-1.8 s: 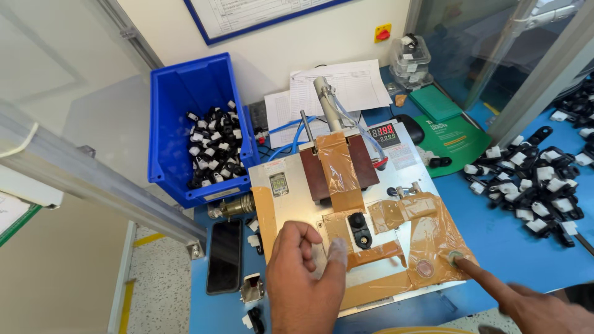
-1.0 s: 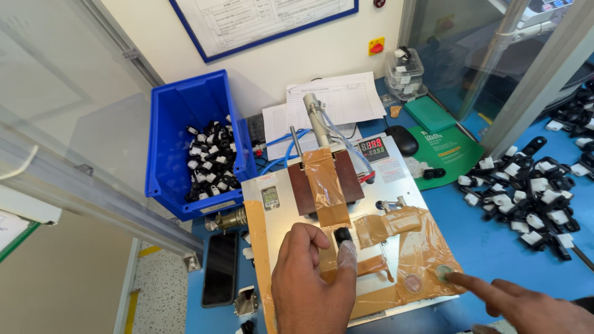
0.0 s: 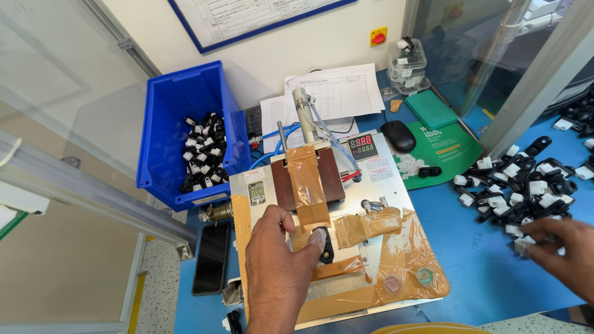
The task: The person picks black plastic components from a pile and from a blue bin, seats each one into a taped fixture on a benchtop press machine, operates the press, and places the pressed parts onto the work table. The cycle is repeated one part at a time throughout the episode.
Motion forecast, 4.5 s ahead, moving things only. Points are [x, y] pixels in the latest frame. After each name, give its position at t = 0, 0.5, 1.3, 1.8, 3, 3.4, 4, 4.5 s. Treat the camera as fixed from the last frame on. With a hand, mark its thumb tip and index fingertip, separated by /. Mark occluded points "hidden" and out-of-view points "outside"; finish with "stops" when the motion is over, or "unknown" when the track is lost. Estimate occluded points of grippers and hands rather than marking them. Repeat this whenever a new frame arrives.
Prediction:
black plastic component with white connector: [325, 246] [323, 243] [327, 241] [330, 235] [258, 279] [194, 126] hidden hidden
black plastic component with white connector: hidden hidden [477, 327] [463, 316] [335, 246] stops
left hand: [325, 233]/[292, 234] [322, 234]/[288, 234] [323, 251]/[296, 245] [339, 249]/[325, 228] [253, 273]/[246, 258] [197, 126]/[188, 117] [297, 289]/[290, 264] [336, 240]/[321, 222]
right hand: [521, 246]/[521, 227] [503, 219]/[497, 201] [461, 332]/[447, 271] [470, 306]/[470, 294] [345, 236]/[355, 229] [366, 244]/[384, 235] outside/[485, 282] outside/[466, 276]

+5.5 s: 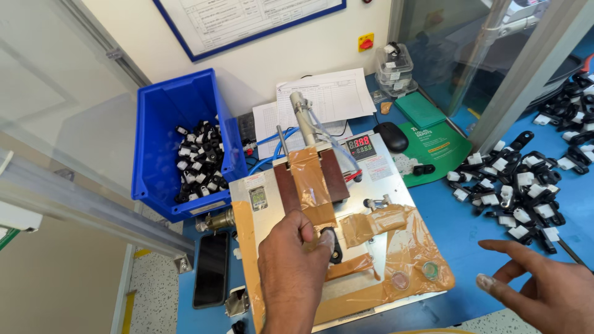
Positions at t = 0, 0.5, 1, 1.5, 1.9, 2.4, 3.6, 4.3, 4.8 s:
black plastic component with white connector: [333, 246] [328, 245] [325, 245] [328, 244] [328, 244] [336, 239] [191, 135] hidden hidden
black plastic component with white connector: hidden hidden hidden [460, 296] [471, 308] [453, 308] [333, 246] [330, 242] [330, 242]
left hand: [332, 234]/[304, 246] [321, 238]/[300, 246] [318, 242]/[305, 253] [335, 261]/[314, 267] [324, 267]/[308, 257] [339, 245]/[328, 228] [191, 134]/[177, 130] [319, 261]/[302, 239] [345, 242]/[324, 227]
right hand: [483, 285]/[489, 252] [519, 207]/[527, 202] [501, 199]/[503, 188] [463, 304]/[434, 272] [467, 312]/[434, 271] [471, 301]/[466, 284] [349, 236]/[365, 228] outside/[470, 269] [484, 317]/[453, 267]

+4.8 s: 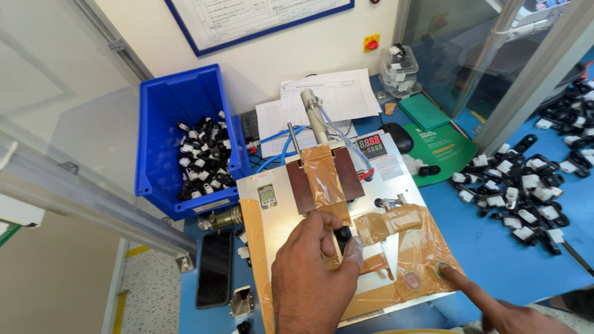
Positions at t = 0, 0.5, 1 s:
left hand: [357, 242]/[335, 227] [343, 243]/[320, 239] [333, 239]/[305, 250]
right hand: [484, 317]/[454, 268] [470, 319]/[442, 269] [484, 282]/[480, 249]

